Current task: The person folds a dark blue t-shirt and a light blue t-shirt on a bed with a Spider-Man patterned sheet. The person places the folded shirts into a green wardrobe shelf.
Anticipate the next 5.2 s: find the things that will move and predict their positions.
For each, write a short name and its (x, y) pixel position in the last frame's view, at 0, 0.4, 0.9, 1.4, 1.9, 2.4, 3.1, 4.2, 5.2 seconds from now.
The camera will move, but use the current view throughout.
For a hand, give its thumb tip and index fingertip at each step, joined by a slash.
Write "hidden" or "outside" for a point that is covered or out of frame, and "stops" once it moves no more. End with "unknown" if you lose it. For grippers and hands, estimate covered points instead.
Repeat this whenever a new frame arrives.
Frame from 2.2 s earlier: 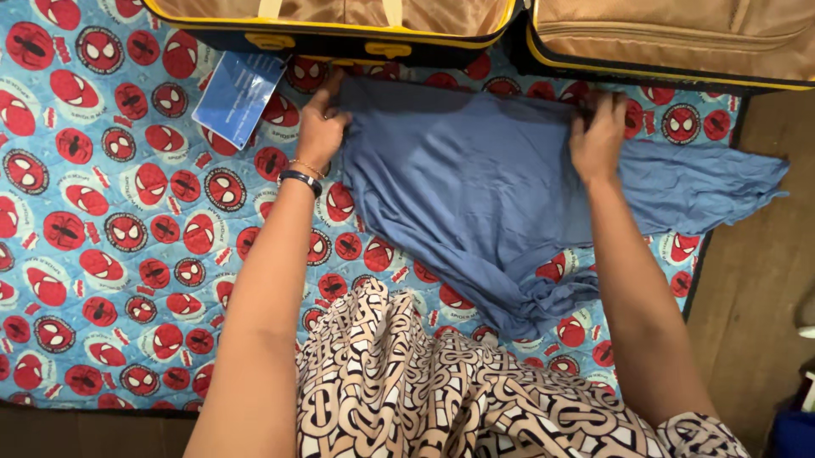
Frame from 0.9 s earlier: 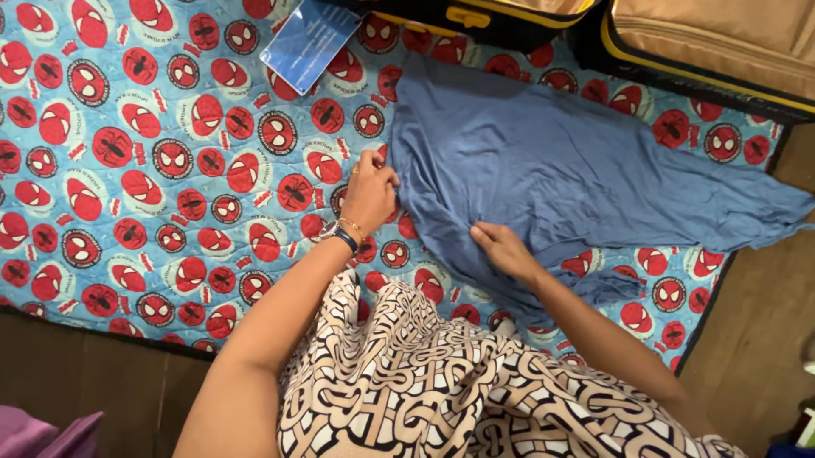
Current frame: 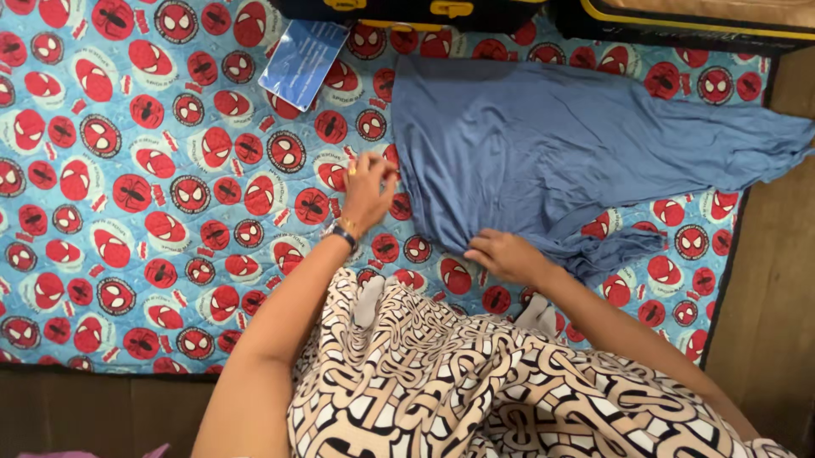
blue t-shirt: (541, 153) (541, 150) (529, 144) (545, 133) (540, 141) (548, 122) (552, 122) (557, 125) (524, 127)
left hand: (393, 179)/(392, 172) (400, 68)/(382, 38) (386, 37)/(374, 32) (414, 109)/(390, 67) (403, 159)/(406, 152) (387, 164)/(401, 161) (422, 165)/(421, 158) (421, 175)/(415, 168) (398, 180)/(407, 156)
right hand: (469, 255)/(475, 247) (604, 92)/(615, 77) (630, 64)/(626, 41) (584, 184)/(590, 180) (595, 294)/(584, 259) (630, 117)/(606, 126) (544, 173)/(556, 172) (568, 178)/(570, 177) (544, 123)/(559, 86)

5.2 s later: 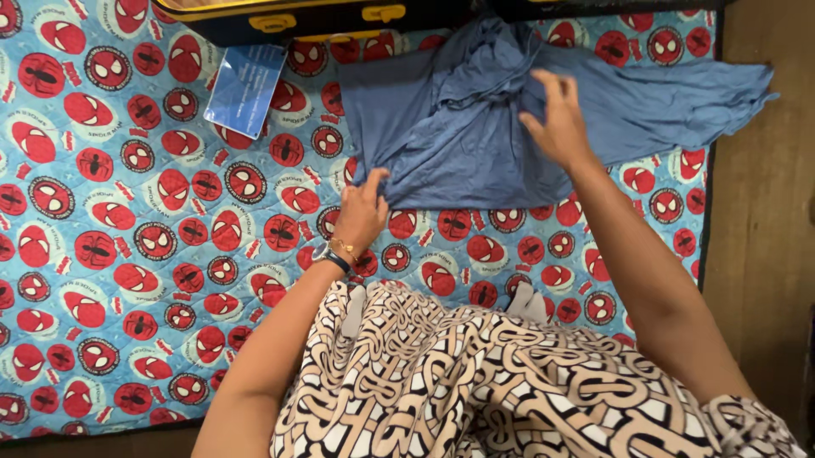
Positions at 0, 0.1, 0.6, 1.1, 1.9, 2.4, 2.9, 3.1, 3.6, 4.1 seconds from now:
blue t-shirt: (503, 127) (499, 130) (503, 122) (526, 137) (520, 135) (520, 131) (508, 128) (502, 131) (513, 123) (510, 133)
left hand: (383, 198)/(388, 174) (379, 199)/(390, 181) (376, 201)/(394, 187) (384, 216)/(385, 224) (377, 152)/(359, 150) (375, 167)/(342, 142) (351, 74)/(324, 56) (332, 65)/(304, 49) (387, 151)/(386, 134) (398, 207)/(409, 191)
right hand: (523, 119)/(534, 81) (517, 98)/(513, 55) (601, 52)/(583, 41) (522, 226)/(516, 214) (589, 172)/(600, 168) (594, 177)/(617, 153) (586, 52)/(596, 37) (599, 44)/(599, 37) (516, 185)/(524, 178) (508, 237)/(516, 230)

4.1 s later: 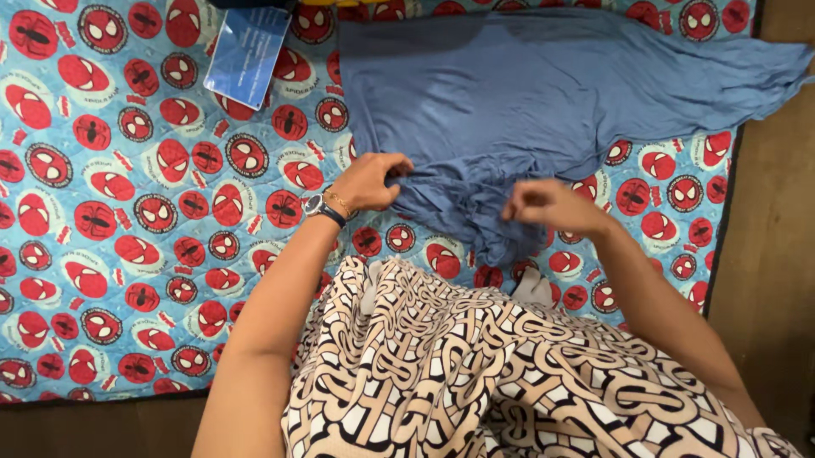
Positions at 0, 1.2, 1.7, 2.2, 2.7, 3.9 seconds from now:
blue t-shirt: (516, 108) (525, 89) (528, 87) (525, 87) (521, 90) (536, 86)
left hand: (399, 185)/(409, 168) (387, 138)/(371, 124) (367, 168)/(360, 158) (370, 171)/(365, 166) (358, 181)/(357, 149) (403, 89)/(400, 79)
right hand: (511, 216)/(519, 209) (532, 19)/outside (534, 153)/(560, 136) (526, 148)/(552, 117) (525, 145)/(547, 140) outside

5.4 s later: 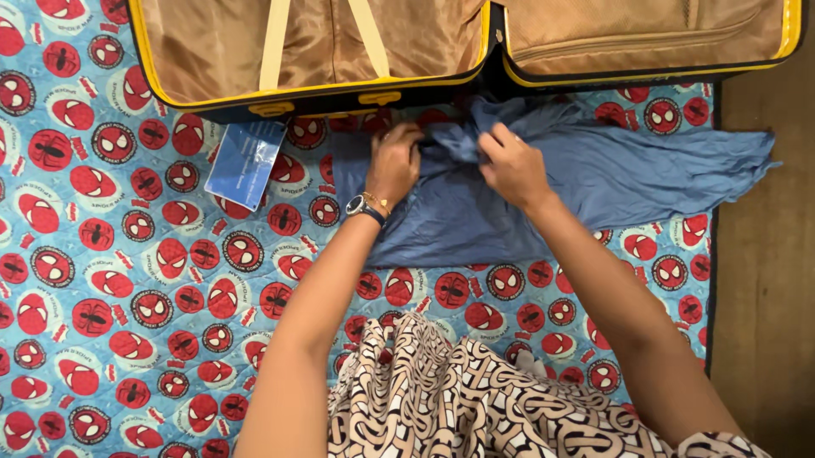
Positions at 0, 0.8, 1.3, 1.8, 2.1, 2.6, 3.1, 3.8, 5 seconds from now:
blue t-shirt: (554, 178) (519, 197) (542, 170) (557, 170) (544, 178) (544, 174) (550, 198) (557, 202) (526, 173)
left hand: (416, 149)/(421, 137) (437, 175)/(432, 169) (463, 183)/(461, 169) (517, 164)/(531, 152) (479, 208)/(502, 199) (468, 193)/(499, 168) (528, 181)/(543, 162) (553, 163)/(565, 163) (456, 233)/(452, 211)
right hand: (484, 163)/(484, 150) (518, 165)/(506, 154) (524, 211)/(527, 196) (544, 222)/(531, 211) (538, 236)/(540, 218) (572, 212)/(576, 203) (565, 192)/(567, 182) (581, 191)/(580, 180) (701, 89)/(712, 80)

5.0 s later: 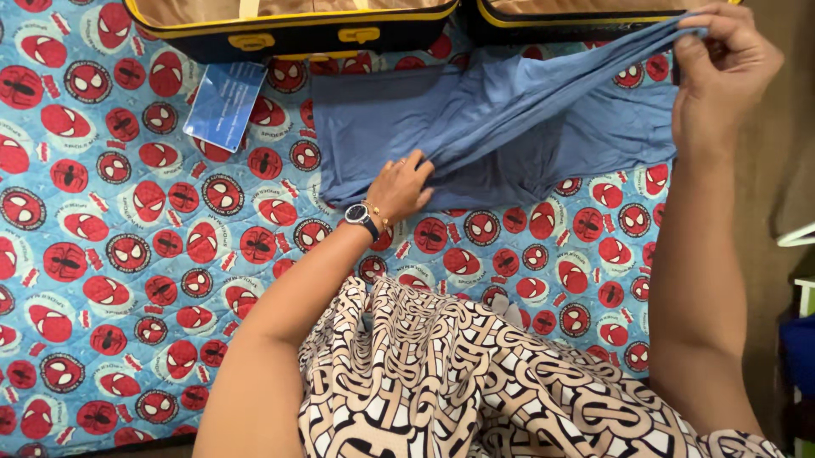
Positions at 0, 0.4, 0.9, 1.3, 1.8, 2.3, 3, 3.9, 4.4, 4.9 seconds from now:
blue t-shirt: (503, 127) (501, 129) (463, 136) (425, 169) (447, 151) (484, 142) hidden hidden hidden (805, 112)
left hand: (432, 193)/(429, 170) (416, 174)/(416, 161) (375, 226)/(366, 219) (347, 270)/(340, 263) (351, 280)/(348, 274) (325, 234)/(320, 219) unknown
right hand: (675, 37)/(686, 27) (689, 23)/(699, 16) outside (345, 97)/(334, 90) (319, 117)/(313, 112) outside unknown

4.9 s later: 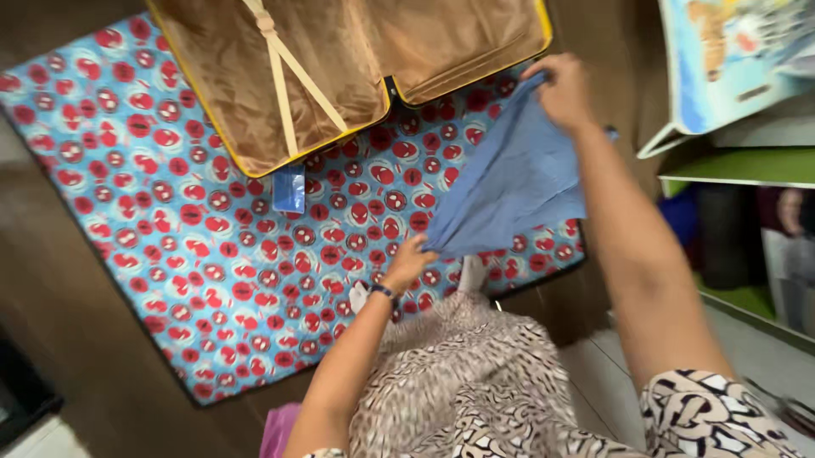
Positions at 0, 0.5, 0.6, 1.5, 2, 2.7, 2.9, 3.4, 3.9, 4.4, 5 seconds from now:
blue t-shirt: (520, 178) (481, 189) (472, 194) (451, 195) (447, 202) (440, 201) (438, 199) (436, 200) (440, 200) (454, 195) (467, 179)
left hand: (437, 255)/(435, 242) (375, 237)/(374, 233) (372, 238)/(371, 234) (365, 243)/(366, 235) (362, 256)/(361, 244) (366, 233)/(360, 227) (365, 234)/(359, 228) (360, 245)/(351, 232) (357, 263)/(368, 245) (359, 233)/(368, 229) (371, 188)/(371, 174)
right hand: (545, 87)/(530, 77) (404, 147)/(397, 145) (400, 154)/(390, 150) (419, 248)/(432, 237) (426, 259)/(438, 257) (379, 181)/(361, 173) (379, 180)/(371, 175) (371, 159)/(359, 147) (415, 259)/(416, 246) (451, 235)/(446, 229) (448, 187)/(450, 179)

